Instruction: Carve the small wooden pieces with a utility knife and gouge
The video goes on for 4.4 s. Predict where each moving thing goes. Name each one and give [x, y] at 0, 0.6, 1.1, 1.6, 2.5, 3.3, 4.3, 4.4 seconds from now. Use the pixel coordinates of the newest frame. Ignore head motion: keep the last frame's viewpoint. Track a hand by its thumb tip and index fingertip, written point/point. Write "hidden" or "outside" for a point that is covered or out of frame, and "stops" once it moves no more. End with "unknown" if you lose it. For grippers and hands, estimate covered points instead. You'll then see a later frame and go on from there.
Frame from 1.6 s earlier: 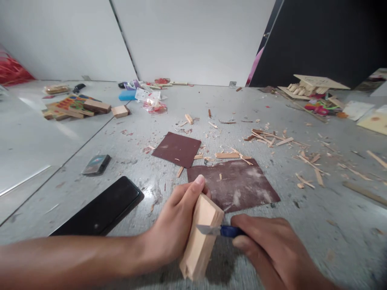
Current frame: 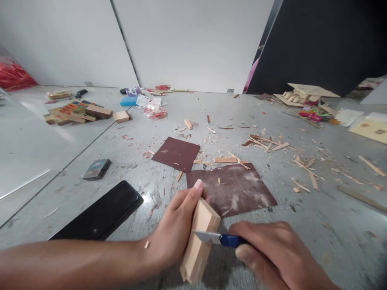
light wooden block being carved: [200, 240] [198, 237] [199, 241] [200, 235] [204, 227] [204, 230] stops
blue utility knife: [226, 240] [223, 231] [240, 213] [220, 233] [230, 226] [223, 234] stops
large dusty brown sandpaper sheet: [232, 189] [232, 189] [232, 189] [232, 189] [245, 190] [241, 189] [244, 189] [244, 188]
left hand: [209, 183]/[204, 211] [207, 182]/[200, 210] [208, 181]/[205, 210] [211, 177]/[204, 208] [205, 180]/[204, 199] [204, 180]/[206, 208] [205, 180]/[203, 212] [206, 179]/[201, 211]
right hand: [247, 246]/[232, 249] [238, 240]/[228, 245] [247, 223]/[235, 226] [233, 241]/[220, 245] [244, 231]/[237, 243] [239, 237]/[233, 251] [238, 236]/[233, 251] [238, 236]/[230, 249]

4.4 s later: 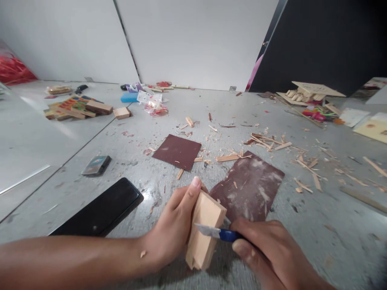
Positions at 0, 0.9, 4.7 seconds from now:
light wooden block being carved: [205, 230] [206, 220] [217, 233]
blue utility knife: [225, 234] [248, 187] [257, 200]
left hand: [207, 178]/[202, 211] [207, 182]/[204, 193] [226, 207]/[222, 212]
right hand: [241, 237]/[232, 249] [250, 192]/[249, 201] unknown

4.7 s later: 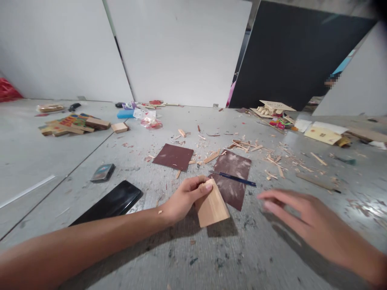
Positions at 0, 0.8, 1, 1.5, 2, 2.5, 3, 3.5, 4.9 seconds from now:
light wooden block being carved: [210, 205] [202, 209] [205, 205] [207, 191] [210, 190] [210, 188] stops
blue utility knife: [235, 178] [228, 184] [232, 178] [239, 196] [236, 199] [232, 198] [229, 197] [225, 198] [221, 195]
left hand: [215, 184]/[213, 192] [208, 190]/[205, 198] [203, 197]/[207, 193] [207, 196]/[203, 197] [212, 193]/[202, 198] [216, 192]/[204, 195] [217, 194]/[204, 194] [214, 192]/[202, 194] [214, 190]/[203, 191]

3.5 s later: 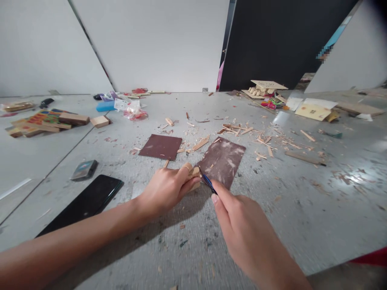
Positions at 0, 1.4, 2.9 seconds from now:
light wooden block being carved: [193, 174] [193, 174] [194, 187]
blue utility knife: [208, 183] [204, 180] [236, 185]
left hand: [199, 177]/[188, 181] [199, 176]/[190, 178] [202, 201]/[200, 180]
right hand: [218, 197]/[207, 182] [214, 193]/[206, 179] [234, 207]/[228, 186]

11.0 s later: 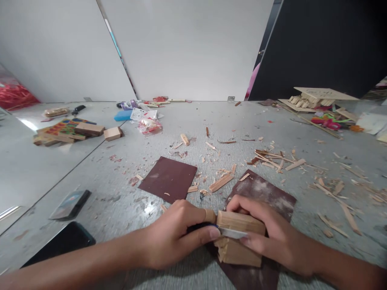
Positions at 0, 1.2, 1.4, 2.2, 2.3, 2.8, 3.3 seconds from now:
light wooden block being carved: [240, 238] [233, 226] [233, 228] [235, 220] [234, 218] [229, 213] [234, 213]
blue utility knife: [216, 231] [208, 218] [208, 220] [206, 208] [205, 205] [190, 193] [205, 216]
left hand: [220, 232]/[207, 244] [215, 220]/[196, 239] [214, 222]/[193, 241] [213, 208]/[192, 226] [207, 195]/[188, 215] [200, 189]/[189, 211] [213, 216]/[197, 235]
right hand: [236, 236]/[231, 226] [238, 235]/[219, 202] [241, 237]/[220, 204] [242, 233]/[223, 199] [242, 235]/[223, 200] [228, 230]/[222, 187] [226, 234]/[228, 190]

